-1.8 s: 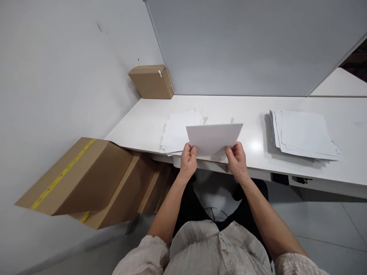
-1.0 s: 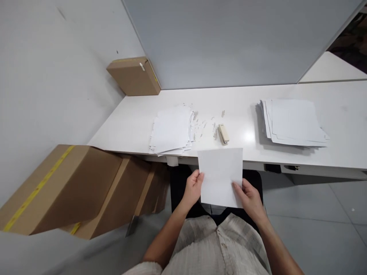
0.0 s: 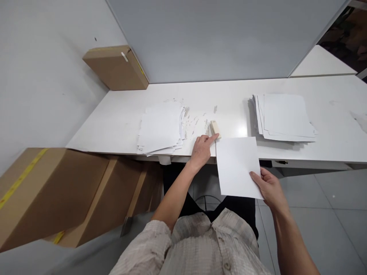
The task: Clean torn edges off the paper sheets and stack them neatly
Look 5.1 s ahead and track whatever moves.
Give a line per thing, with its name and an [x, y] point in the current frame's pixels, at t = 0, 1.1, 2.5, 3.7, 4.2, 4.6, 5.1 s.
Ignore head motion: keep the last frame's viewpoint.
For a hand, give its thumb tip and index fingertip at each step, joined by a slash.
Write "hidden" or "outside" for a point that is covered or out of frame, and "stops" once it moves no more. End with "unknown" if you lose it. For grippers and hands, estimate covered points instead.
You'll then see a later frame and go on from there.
white paper sheets: [238, 167] [299, 140] [285, 118] stops
white paper sheets with torn edges: [161, 127] [161, 127] [157, 126] [199, 177] [197, 178] [199, 177] [200, 170]
white paper sheet with print and torn edges: hidden hidden hidden [159, 125] [149, 133] [126, 126] [200, 164]
left hand: [206, 144]/[217, 135] [206, 142]/[210, 128] [153, 141]/[156, 142] [155, 146]/[158, 146] [141, 146]/[143, 145] [103, 139]/[108, 140] [182, 183]/[190, 182]
right hand: [251, 171]/[248, 168] [314, 149]/[315, 149] [199, 184]/[196, 183] [208, 174]/[205, 175] [207, 175]/[203, 175] [208, 174]/[205, 175] [208, 171]/[205, 168]

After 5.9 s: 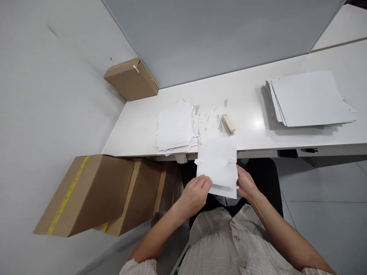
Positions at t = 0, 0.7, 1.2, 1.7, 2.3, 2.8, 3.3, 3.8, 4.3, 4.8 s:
white paper sheets with torn edges: [217, 167] [221, 161] [208, 128] [224, 147] [256, 161] [254, 157] [254, 158] [337, 105] [308, 98] [308, 98]
left hand: [205, 186]/[213, 184] [200, 158]/[198, 151] [187, 129]/[186, 130] [202, 146]/[203, 147] [222, 133]/[230, 124] [219, 136]/[231, 128] [219, 136]/[231, 125] [220, 133]/[224, 121] [220, 135]/[226, 126] [182, 142]/[179, 136]
right hand: [228, 165]/[223, 162] [231, 166]/[227, 166] [224, 129]/[221, 123] [237, 151]/[234, 149] [266, 155]/[264, 157] [263, 152]/[261, 153] [264, 152]/[261, 152] [361, 100]/[359, 106] [307, 110]/[307, 103] [231, 175]/[228, 174]

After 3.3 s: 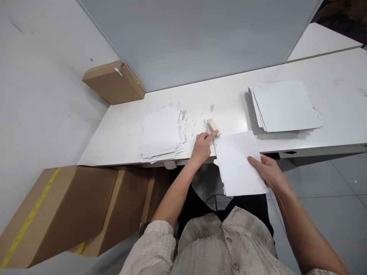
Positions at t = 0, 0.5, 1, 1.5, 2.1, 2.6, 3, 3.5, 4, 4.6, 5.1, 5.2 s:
white paper sheets with torn edges: [239, 163] [307, 113] [284, 106] stops
white paper sheets: [160, 132] [160, 132] [160, 132] [161, 132] [164, 134] [204, 174] [203, 175] [203, 176] [202, 174] [203, 176] [200, 151] [198, 139]
white paper sheet with a small mark: hidden hidden hidden hidden hidden [159, 132] [159, 133] [157, 133] [201, 171] hidden hidden hidden
left hand: [206, 142]/[217, 131] [206, 139]/[210, 127] [206, 142]/[212, 132] [168, 149]/[165, 142] [171, 163]/[173, 157] [168, 158]/[166, 153] [163, 155]/[163, 148] [159, 156]/[161, 153] [200, 198]/[205, 196] [186, 179]/[185, 178] [171, 155]/[171, 151] [164, 146]/[166, 143]
right hand: [248, 157]/[246, 157] [326, 111]/[325, 115] [283, 117]/[283, 111] [217, 181]/[216, 180] [210, 173]/[202, 175] [212, 175]/[209, 174] [211, 177]/[208, 174] [212, 174]/[209, 172] [211, 170]/[207, 170] [211, 176]/[209, 173] [211, 161]/[209, 158] [210, 148]/[207, 144]

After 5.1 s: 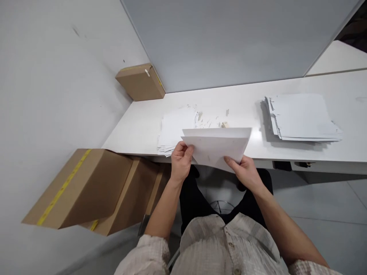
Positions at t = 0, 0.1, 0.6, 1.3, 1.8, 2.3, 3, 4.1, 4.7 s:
white paper sheets: [216, 147] [217, 136] [212, 134] [242, 179] [251, 171] [246, 167] [245, 166] hidden [302, 115]
left hand: [192, 146]/[191, 144] [189, 137]/[189, 135] [190, 133]/[192, 130] [212, 150]/[212, 147] [219, 138]/[232, 133] [215, 138]/[229, 130] [213, 141]/[226, 137] [210, 142]/[223, 131] [187, 145]/[184, 138]
right hand: [225, 158]/[223, 156] [226, 145]/[224, 142] [224, 138]/[222, 134] [251, 177]/[248, 173] [260, 169]/[257, 167] [254, 165]/[252, 164] [253, 164]/[251, 162] unknown

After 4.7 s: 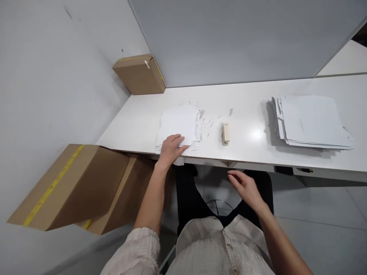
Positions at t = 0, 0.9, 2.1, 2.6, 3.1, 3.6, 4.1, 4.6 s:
white paper sheets: [178, 126] [182, 123] [215, 181] [215, 175] [215, 178] [229, 139] [227, 141] [230, 144]
white paper sheet: hidden hidden [184, 123] [211, 171] hidden hidden hidden hidden
left hand: [187, 145]/[184, 137] [177, 138]/[177, 142] [180, 140]/[182, 138] [215, 202]/[222, 200] [199, 164]/[200, 164] [198, 137]/[199, 140] [202, 134]/[204, 136] [207, 136]/[208, 141]
right hand: [231, 176]/[228, 173] [221, 179]/[216, 179] [225, 179]/[221, 177] [228, 171]/[218, 171] [225, 179]/[220, 177] [239, 147]/[236, 142] [235, 145]/[232, 141] [239, 151]/[236, 149]

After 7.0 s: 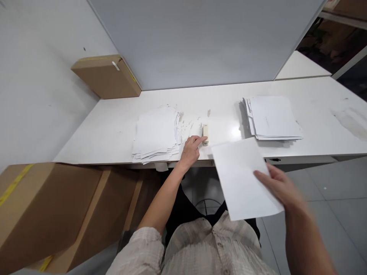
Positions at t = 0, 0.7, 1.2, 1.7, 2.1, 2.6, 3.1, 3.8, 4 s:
white paper sheets: [245, 178] [272, 116] stops
white paper sheets: [155, 133] [155, 133] [156, 129] [182, 155] [196, 180] [197, 185] [194, 180] [194, 180] [199, 157]
white paper sheet: hidden hidden hidden [149, 134] [149, 134] [150, 131] [186, 176] hidden hidden
left hand: [195, 145]/[207, 138] [187, 147]/[191, 140] [164, 146]/[165, 144] [186, 183]/[189, 180] [165, 150]/[164, 146] [149, 141]/[153, 143] [192, 200]/[197, 198] [177, 174]/[182, 171] [180, 161]/[183, 158]
right hand: [257, 169]/[254, 164] [286, 122]/[288, 118] [205, 181]/[203, 179] [203, 163]/[192, 168] [203, 181]/[201, 181] [205, 186]/[202, 187] [207, 174]/[198, 174] [203, 186]/[199, 182] [209, 170]/[207, 166]

